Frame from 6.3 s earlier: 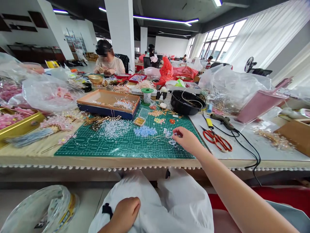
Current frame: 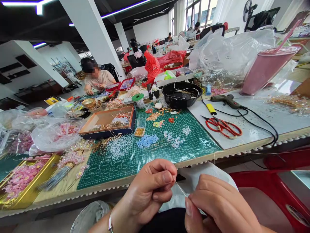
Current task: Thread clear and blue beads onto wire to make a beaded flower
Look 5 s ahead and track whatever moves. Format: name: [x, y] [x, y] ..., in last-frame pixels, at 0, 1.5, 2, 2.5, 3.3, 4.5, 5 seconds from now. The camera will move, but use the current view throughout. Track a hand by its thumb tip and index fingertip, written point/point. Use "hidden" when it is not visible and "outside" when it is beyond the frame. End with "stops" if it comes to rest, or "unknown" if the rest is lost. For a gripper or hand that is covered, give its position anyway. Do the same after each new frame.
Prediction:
thin gold wire: [183, 192] [173, 220] [174, 198] [175, 184] [169, 189] [169, 183] [185, 175]
left hand: [172, 178]/[174, 175] [168, 229]/[168, 216] [175, 208]/[176, 201] [178, 203]/[173, 178] [148, 158]/[147, 163] [180, 155]/[178, 158] [194, 164]/[190, 164]

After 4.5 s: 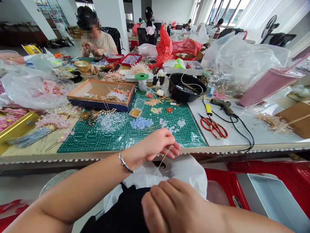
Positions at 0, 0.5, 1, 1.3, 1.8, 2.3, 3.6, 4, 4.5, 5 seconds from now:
red-handled scissors: [214, 126] [214, 126] [214, 124] [220, 186] [215, 185] [211, 129] stops
thin gold wire: [163, 161] [178, 157] [189, 151] [190, 149] [191, 155] [165, 181] hidden [177, 161] [173, 166] [175, 167]
blue flower bead: hidden hidden hidden hidden hidden hidden hidden [165, 157] [169, 162] [170, 164]
left hand: [177, 140]/[174, 142] [190, 148]/[187, 148] [191, 152]/[186, 153] [192, 152]/[187, 153] [193, 160]/[189, 160] [184, 155]/[180, 156] [134, 125]/[133, 125] [164, 158]/[165, 163] [171, 162]/[172, 164] [172, 163]/[174, 165]
right hand: [151, 207]/[148, 203] [164, 199]/[166, 198] [217, 127]/[218, 124] [209, 185]/[203, 175] [203, 185]/[204, 180] [206, 138]/[200, 135] unknown

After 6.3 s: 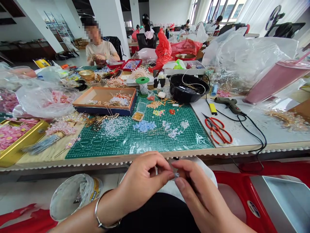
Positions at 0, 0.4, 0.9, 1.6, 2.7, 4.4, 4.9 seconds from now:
thin gold wire: [176, 175] [175, 172] hidden hidden [213, 167] [187, 175] [187, 173]
left hand: [175, 173]/[171, 177] [174, 173]/[169, 179] [184, 117]/[185, 120] [187, 123]/[185, 120] [209, 162]/[205, 144] [190, 178]/[190, 170] [188, 175]/[190, 173]
right hand: [177, 177]/[171, 167] [187, 182]/[178, 172] [195, 184]/[198, 192] [199, 183]/[199, 184] [220, 170]/[227, 184] unknown

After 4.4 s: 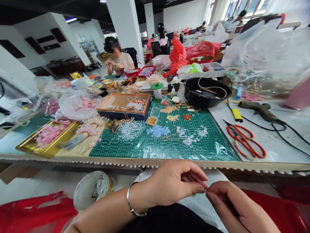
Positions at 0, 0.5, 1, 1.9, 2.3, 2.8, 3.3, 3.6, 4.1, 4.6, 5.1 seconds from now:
thin gold wire: [206, 190] [206, 187] [217, 190] [240, 198] [240, 194] [233, 191] [233, 193] [234, 193] [237, 187] [244, 189] [253, 191]
left hand: [209, 194]/[210, 185] [207, 190]/[210, 188] [194, 130]/[197, 132] [246, 150]/[241, 150] [232, 180]/[230, 183] [227, 179]/[225, 185] [228, 180]/[227, 186] [231, 182]/[226, 188] [224, 148]/[220, 152] [216, 128]/[213, 124] [238, 173]/[231, 171]

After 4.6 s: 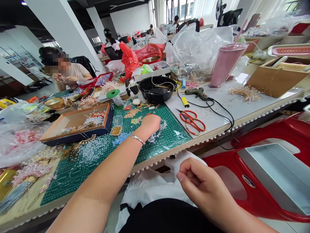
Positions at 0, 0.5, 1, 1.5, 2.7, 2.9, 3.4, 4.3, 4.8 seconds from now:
thin gold wire: [175, 171] [176, 171] [162, 189] [159, 191] [157, 191] [154, 193] [136, 203] [165, 203] [164, 201]
blue flower bead: hidden hidden hidden hidden [190, 187] [185, 192] [182, 196] [177, 202] [174, 201]
left hand: [166, 121]/[165, 117] [166, 161]/[164, 160] [158, 186]/[153, 178] [157, 190]/[153, 182] [125, 198]/[118, 204] [121, 206]/[111, 216] [123, 211]/[113, 223] [158, 201]/[160, 210] [157, 201]/[157, 207]
right hand: [180, 175]/[183, 183] [181, 175]/[180, 184] [169, 190]/[169, 205] [166, 192]/[166, 205] [191, 193]/[186, 195] [183, 207]/[173, 192] [160, 223]/[148, 197] [176, 210]/[170, 203] [179, 200]/[183, 205]

